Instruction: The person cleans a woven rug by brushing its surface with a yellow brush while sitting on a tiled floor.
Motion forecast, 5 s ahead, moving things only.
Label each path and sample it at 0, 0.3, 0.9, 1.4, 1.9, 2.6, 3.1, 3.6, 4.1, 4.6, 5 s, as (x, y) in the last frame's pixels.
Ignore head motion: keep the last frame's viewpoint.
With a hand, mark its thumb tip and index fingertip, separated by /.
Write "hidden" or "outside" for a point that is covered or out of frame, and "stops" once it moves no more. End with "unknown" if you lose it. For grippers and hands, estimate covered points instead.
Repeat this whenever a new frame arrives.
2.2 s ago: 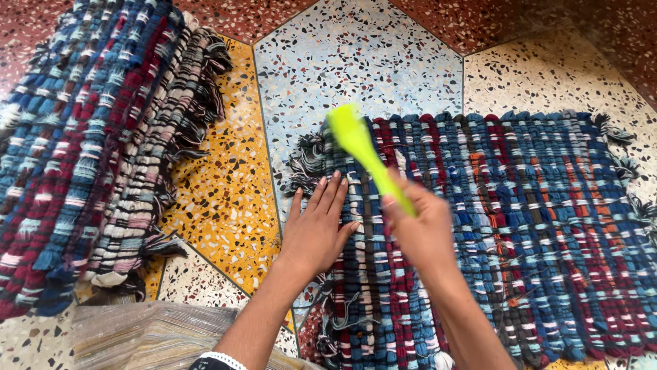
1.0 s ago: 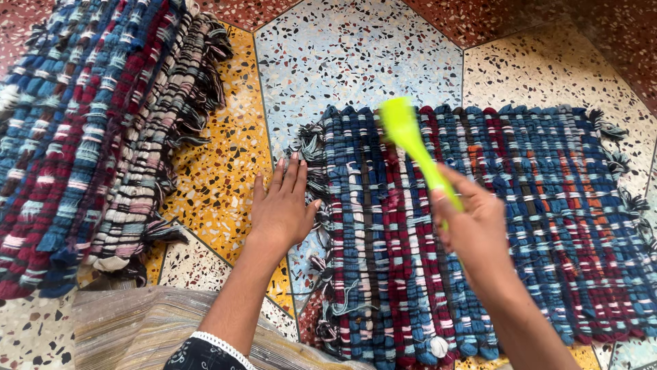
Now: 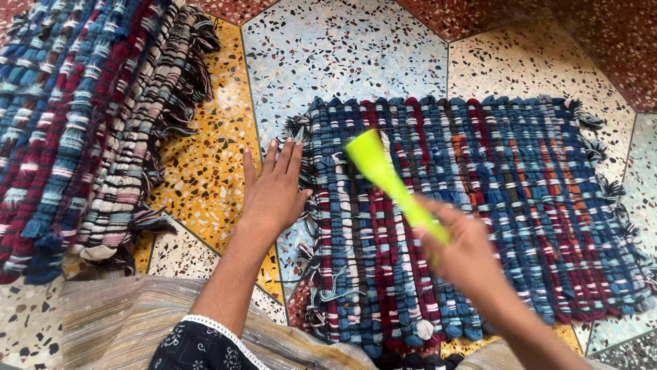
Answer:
yellow-green brush: (394, 186) (446, 170) (370, 240) (376, 197) (462, 202) (386, 228) (405, 208) (429, 175) (365, 193) (354, 240) (380, 267)
blue woven rug with orange stripes: (465, 214) (465, 214) (465, 214) (465, 214) (461, 212) (463, 183) (460, 185) stops
left hand: (306, 193)/(295, 143) (309, 188)/(313, 153) (310, 162)/(309, 146) (299, 147)/(301, 137) (318, 158)/(316, 155) (325, 166)/(319, 167) (325, 165)/(321, 163) (301, 140)/(310, 133) (286, 133)/(295, 124) (297, 137)/(308, 136) (308, 143)/(312, 140)
right hand: (415, 231)/(412, 206) (455, 200)/(454, 175) (400, 287)/(390, 252) (410, 241)/(402, 217) (487, 245)/(490, 216) (429, 269)/(415, 242) (437, 258)/(427, 229) (438, 218)/(435, 190) (396, 232)/(385, 204) (392, 270)/(377, 240) (424, 299)/(407, 269)

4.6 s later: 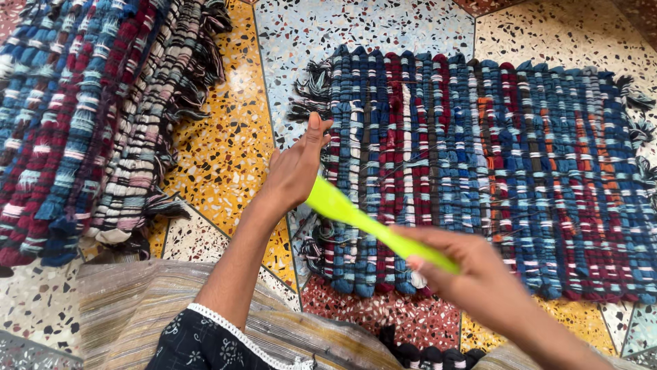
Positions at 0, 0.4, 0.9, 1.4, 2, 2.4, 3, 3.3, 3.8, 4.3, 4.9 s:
yellow-green brush: (372, 226) (398, 254) (498, 180) (462, 177) (378, 260) (390, 271) (439, 201) (423, 256) (463, 212) (451, 212) (472, 256)
blue woven rug with orange stripes: (483, 170) (482, 169) (489, 158) (487, 153) (482, 157) stops
left hand: (314, 120)/(325, 121) (326, 127)/(329, 126) (326, 190)/(342, 146) (336, 148)/(331, 140) (332, 136)/(335, 152) (341, 143)/(345, 159) (339, 144)/(344, 158) (341, 147)/(343, 162) (353, 159)/(358, 160) (360, 151)/(374, 154) (362, 164)/(371, 164)
right hand: (410, 256)/(395, 226) (443, 287)/(426, 256) (518, 227)/(518, 196) (484, 235)/(478, 204) (425, 288)/(417, 260) (438, 314)/(417, 276) (483, 247)/(466, 225) (483, 284)/(460, 262) (514, 257)/(499, 237) (496, 260)/(472, 235) (531, 282)/(506, 258)

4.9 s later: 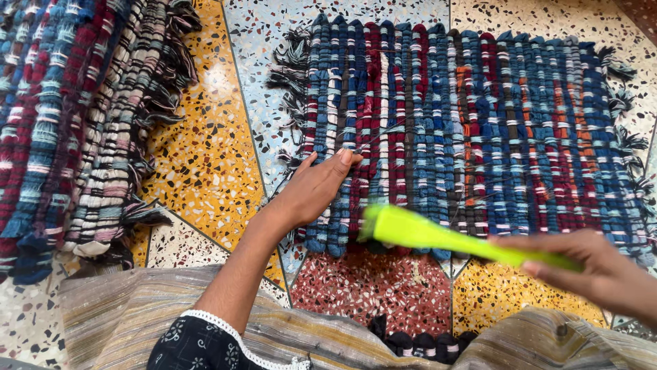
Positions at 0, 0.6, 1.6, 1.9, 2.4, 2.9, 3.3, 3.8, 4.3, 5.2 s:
yellow-green brush: (462, 243) (496, 173) (468, 210) (506, 163) (498, 157) (455, 172) (511, 145) (478, 185) (438, 255) (447, 261)
blue woven rug with orange stripes: (458, 138) (458, 138) (458, 138) (458, 138) (458, 138) (458, 138) (440, 144) (425, 145) stops
left hand: (345, 158)/(356, 159) (345, 162)/(353, 157) (346, 162)/(353, 139) (345, 165)/(346, 136) (354, 199)/(359, 159) (353, 199)/(359, 166) (335, 197)/(338, 165) (332, 186)/(319, 163) (349, 217)/(340, 150) (353, 221)/(340, 155)
right hand: (521, 264)/(495, 242) (545, 218)/(528, 200) (528, 243)/(510, 217) (549, 215)/(537, 191) (533, 203)/(525, 178) (497, 204)/(490, 177) (532, 187)/(530, 163) (510, 225)/(504, 197) (494, 286)/(485, 264) (491, 287)/(473, 256)

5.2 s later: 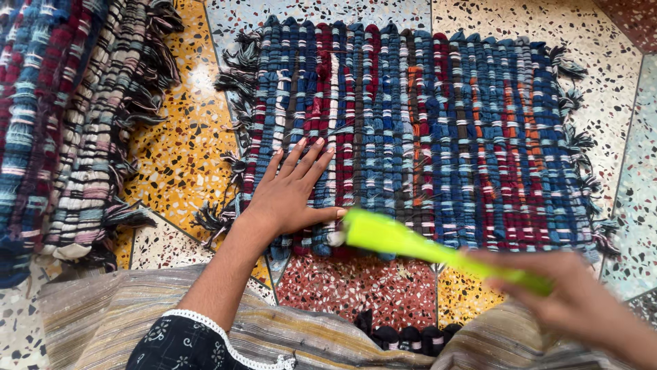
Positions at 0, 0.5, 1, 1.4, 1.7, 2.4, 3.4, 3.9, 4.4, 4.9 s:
yellow-green brush: (436, 253) (458, 192) (483, 147) (397, 167) (451, 147) (399, 160) (388, 153) (390, 161) (463, 143) (464, 144)
blue woven rug with orange stripes: (409, 137) (409, 137) (409, 137) (409, 137) (409, 137) (409, 137) (409, 137) (405, 144) (355, 160) (337, 161)
left hand: (342, 216)/(328, 150) (342, 214)/(329, 147) (344, 213)/(329, 145) (342, 215)/(327, 146) (341, 216)/(326, 147) (344, 209)/(321, 143) (321, 183)/(305, 138) (321, 186)/(298, 141) (289, 177)/(255, 165) (332, 191)/(313, 145)
right hand: (480, 277)/(462, 246) (497, 226)/(489, 204) (505, 184)/(505, 160) (423, 198)/(424, 171) (465, 183)/(471, 156) (426, 199)/(426, 175) (415, 196)/(416, 167) (419, 201)/(419, 170) (476, 180)/(485, 155) (483, 181)/(485, 158)

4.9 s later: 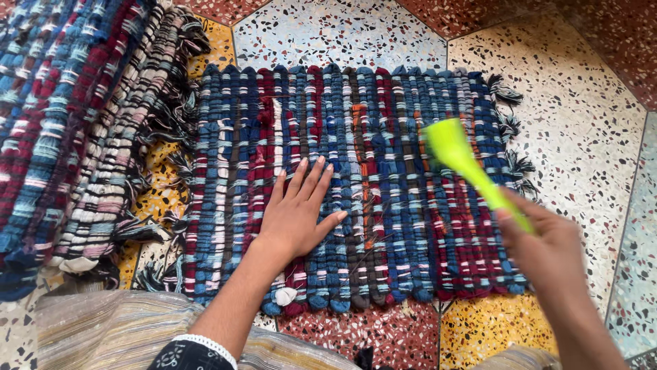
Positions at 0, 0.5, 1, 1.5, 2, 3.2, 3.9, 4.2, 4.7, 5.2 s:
yellow-green brush: (476, 176) (473, 170) (457, 167) (468, 171) (495, 173) (423, 231) (502, 188) (435, 238) (449, 240) (478, 237)
right hand: (495, 214)/(497, 191) (484, 209)/(493, 186) (457, 206)/(472, 177) (471, 210)/(481, 183) (501, 211)/(510, 184) (472, 260)/(462, 239) (529, 226)/(526, 206) (487, 258)/(476, 241) (507, 255)/(498, 244) (530, 265)/(517, 247)

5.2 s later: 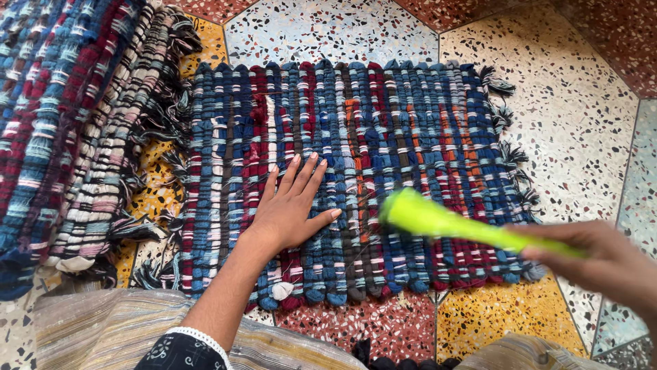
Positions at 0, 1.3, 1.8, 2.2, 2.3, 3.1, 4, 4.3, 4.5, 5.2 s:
yellow-green brush: (475, 230) (450, 202) (453, 180) (414, 183) (478, 167) (412, 182) (427, 165) (449, 162) (439, 164) (468, 153)
right hand: (527, 256)/(514, 238) (495, 238)/(488, 221) (483, 216)/(480, 195) (450, 221)/(451, 199) (491, 199)/(499, 180) (444, 230)/(444, 195) (451, 214)/(455, 183) (468, 206)/(474, 175) (463, 211)/(467, 181) (475, 201)/(486, 173)

